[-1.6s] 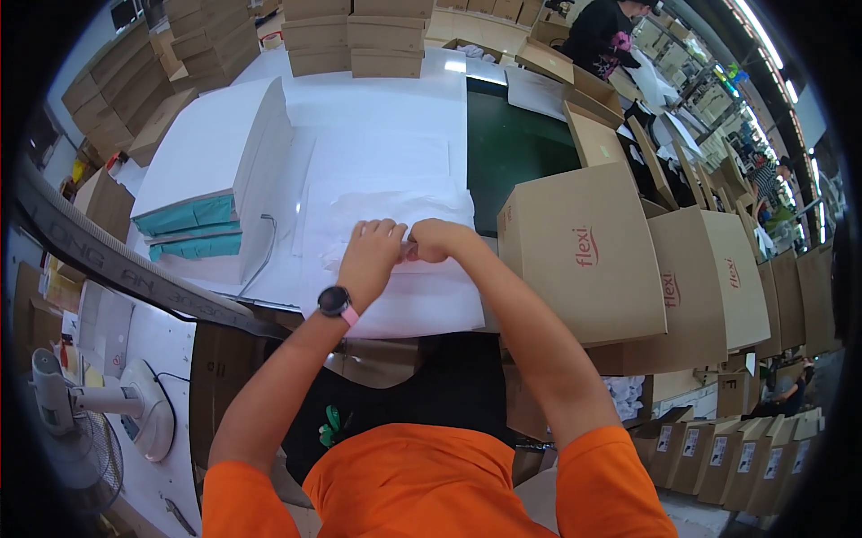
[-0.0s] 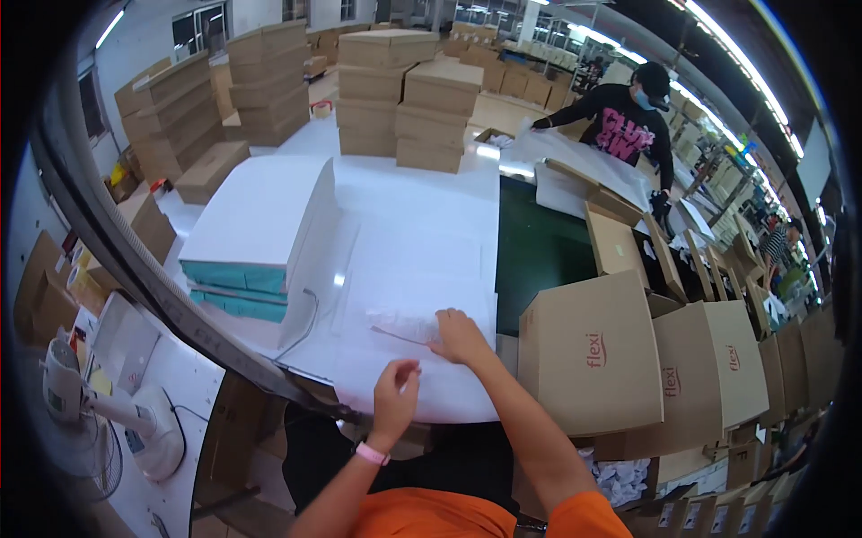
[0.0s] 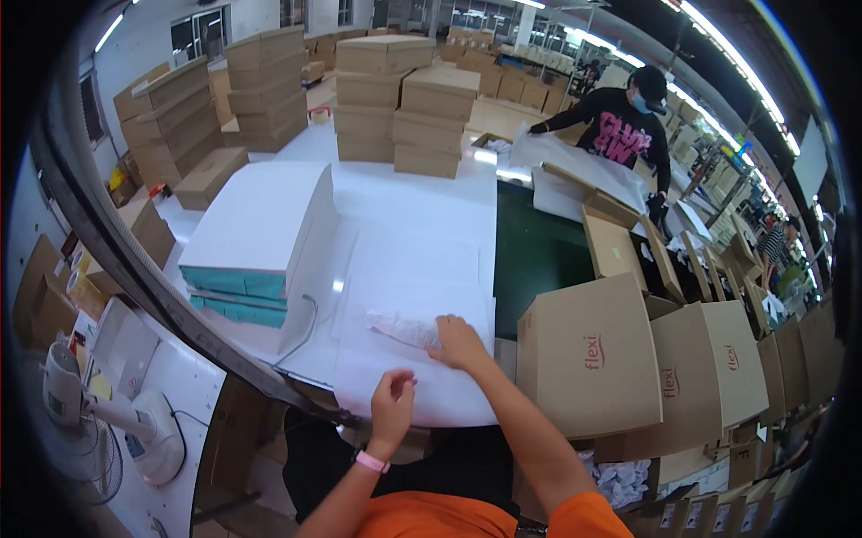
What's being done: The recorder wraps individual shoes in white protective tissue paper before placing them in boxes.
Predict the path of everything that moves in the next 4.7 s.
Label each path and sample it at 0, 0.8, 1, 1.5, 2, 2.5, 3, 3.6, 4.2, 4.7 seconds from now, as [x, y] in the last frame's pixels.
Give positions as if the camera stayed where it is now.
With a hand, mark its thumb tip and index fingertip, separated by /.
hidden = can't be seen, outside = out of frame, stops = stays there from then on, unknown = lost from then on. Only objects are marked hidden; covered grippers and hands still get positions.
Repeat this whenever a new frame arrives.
rolled white tissue paper wad: [411, 330] [409, 410] [409, 418] [410, 418] [446, 449] [414, 443] [427, 458] [403, 456] [422, 446] [417, 460]
left hand: [414, 381]/[414, 369] [414, 401]/[422, 389] [409, 399]/[426, 390] [421, 423]/[429, 411] [447, 506]/[456, 444] [417, 463]/[426, 451] [425, 475]/[437, 462] [409, 446]/[422, 443] [415, 469]/[394, 439] [418, 476]/[419, 424]
right hand: [434, 352]/[443, 327] [444, 427]/[447, 399] [433, 451]/[429, 414] [411, 467]/[417, 418] [429, 499]/[418, 459] [409, 457]/[420, 423] [428, 444]/[420, 432] [414, 462]/[416, 428] [431, 454]/[447, 419] [430, 478]/[426, 436]

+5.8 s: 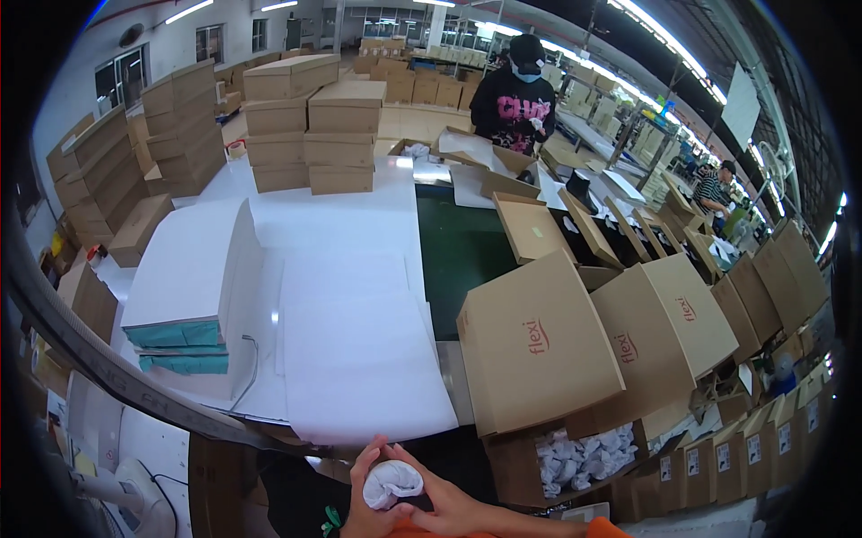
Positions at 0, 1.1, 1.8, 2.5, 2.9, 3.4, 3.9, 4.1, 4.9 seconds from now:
rolled white tissue paper wad: [392, 484] [479, 443] [455, 422] [386, 483] [383, 477] [626, 235] [599, 254] [587, 262] [541, 292]
left hand: [407, 507]/[377, 451] [462, 517]/[447, 461] [425, 469]/[400, 439] [357, 461]/[378, 453] [386, 477]/[386, 464] [404, 483]/[406, 476] [407, 494]/[407, 484] [404, 501]/[405, 490] [401, 494]/[404, 487]
right hand: [399, 493]/[387, 459] [472, 433]/[445, 433] [435, 421]/[406, 429] [387, 508]/[402, 449] [461, 480]/[429, 424] [686, 271]/[669, 260] [663, 314]/[643, 296] [601, 385]/[576, 381] [538, 461]/[541, 465]

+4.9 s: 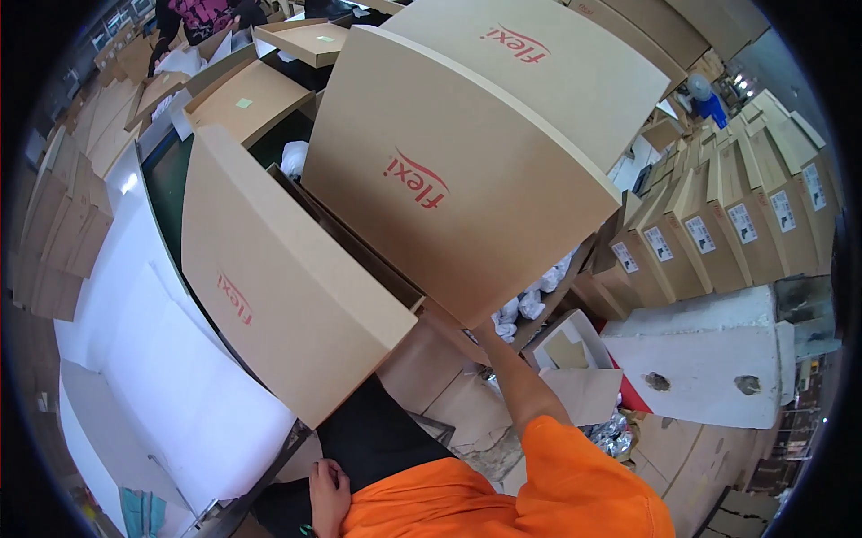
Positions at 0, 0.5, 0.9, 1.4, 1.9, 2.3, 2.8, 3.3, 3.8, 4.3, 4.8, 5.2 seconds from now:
crumpled bright white tissue sheet: hidden hidden [360, 447] [286, 534] outside outside [275, 527] [276, 520] [266, 535] [226, 510] [222, 503] [191, 453]
crumpled off-white tissue sheet: hidden hidden hidden hidden hidden hidden hidden hidden hidden [278, 511] [273, 520] [246, 515]
left hand: [339, 476]/[335, 469] [336, 469]/[331, 461] [381, 476]/[333, 431] [263, 507]/[269, 490] outside/[255, 502] outside/[252, 500] [258, 515]/[262, 491] [260, 508]/[264, 484] [252, 513]/[251, 494] [270, 524]/[258, 494] [242, 521]/[237, 486] [216, 520]/[200, 484]
right hand: [463, 310]/[471, 308] [469, 313]/[482, 301] [394, 432]/[384, 403] [322, 511]/[332, 517] [323, 513]/[316, 498] [288, 467]/[289, 479] [285, 473]/[315, 482] [269, 454]/[303, 458] [259, 503]/[251, 494] [205, 453]/[220, 453] [160, 423]/[183, 410] [130, 352]/[140, 323]

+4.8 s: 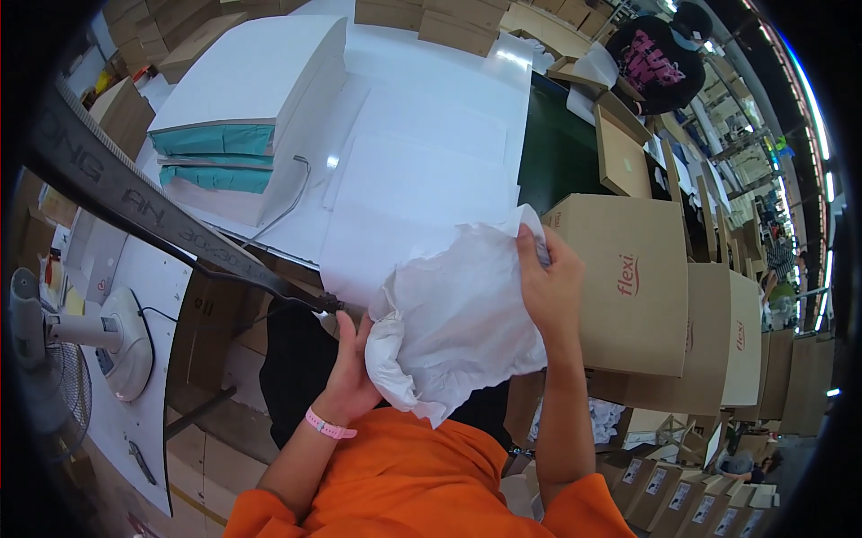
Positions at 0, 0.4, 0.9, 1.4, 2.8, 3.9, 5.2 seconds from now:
crumpled bright white tissue sheet: [458, 312] [463, 254] [454, 232] [459, 221] stops
crumpled off-white tissue sheet: [389, 356] [397, 330] [389, 334] [385, 342] [410, 360] [420, 384] [410, 364]
left hand: [372, 324]/[391, 301] [381, 298]/[379, 257] [372, 328]/[358, 299] [366, 324]/[371, 314] [388, 343]/[389, 331] [408, 385]/[400, 348] [348, 344]/[341, 310]
right hand: [524, 229]/[528, 246] [507, 159]/[518, 160] [480, 145]/[489, 146] [421, 255]/[439, 221] [422, 389]/[413, 334] [466, 331]/[462, 339] [494, 343]/[482, 335]

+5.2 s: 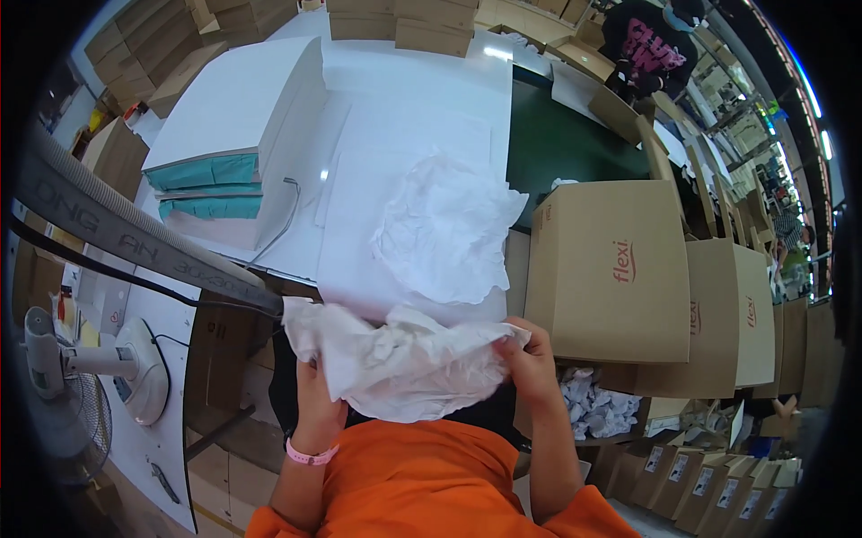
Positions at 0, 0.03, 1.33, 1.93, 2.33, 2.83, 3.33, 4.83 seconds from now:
crumpled off-white tissue sheet: [407, 370] [407, 373] [545, 321] [408, 378] [423, 337] [413, 331] [378, 387] hidden
small off-white tissue wad: [404, 331] [397, 326] [377, 370] hidden hidden hidden hidden hidden
left hand: [345, 354]/[338, 322] [336, 350]/[338, 323] [386, 386]/[368, 323] [385, 371]/[373, 336] [343, 395]/[334, 326] [375, 401]/[351, 347] [323, 440]/[327, 405] [367, 325]/[410, 307]
right hand: [488, 343]/[477, 335] [492, 340]/[481, 334] [602, 304]/[573, 285] [459, 337]/[446, 331] [503, 296]/[497, 287] [485, 272]/[473, 228] [279, 102]/[279, 82] [468, 401]/[492, 307]

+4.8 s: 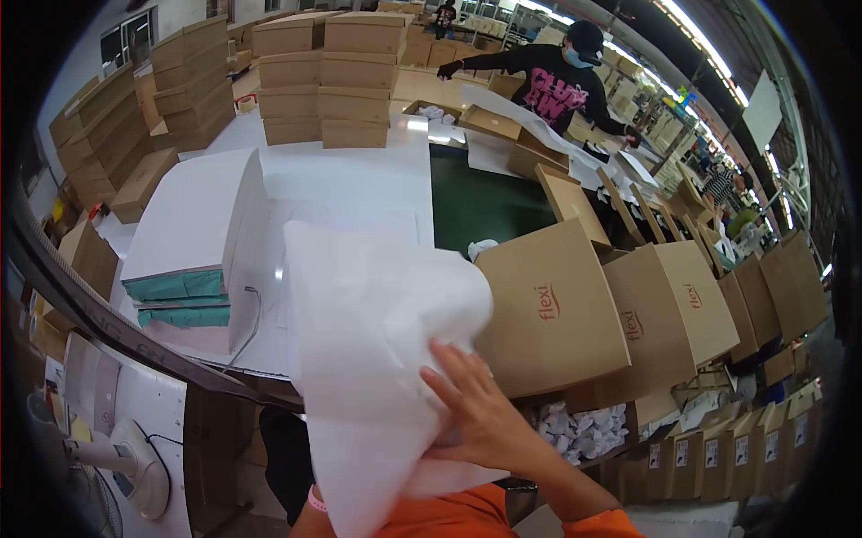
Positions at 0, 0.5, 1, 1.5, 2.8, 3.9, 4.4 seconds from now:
large fresh white tissue sheet: [384, 356] [449, 340] [302, 331] [335, 421] [398, 412] [370, 424] [432, 375]
left hand: [336, 404]/[368, 384] [345, 470]/[350, 443] [590, 523]/[589, 500] outside [410, 432]/[378, 351] [357, 436]/[362, 385] [427, 419]/[387, 359]
right hand: [430, 446]/[423, 369] [501, 368]/[493, 338] [345, 328]/[326, 304] [312, 376]/[297, 361] [403, 422]/[377, 372] [384, 429]/[376, 381] [429, 384]/[440, 349]

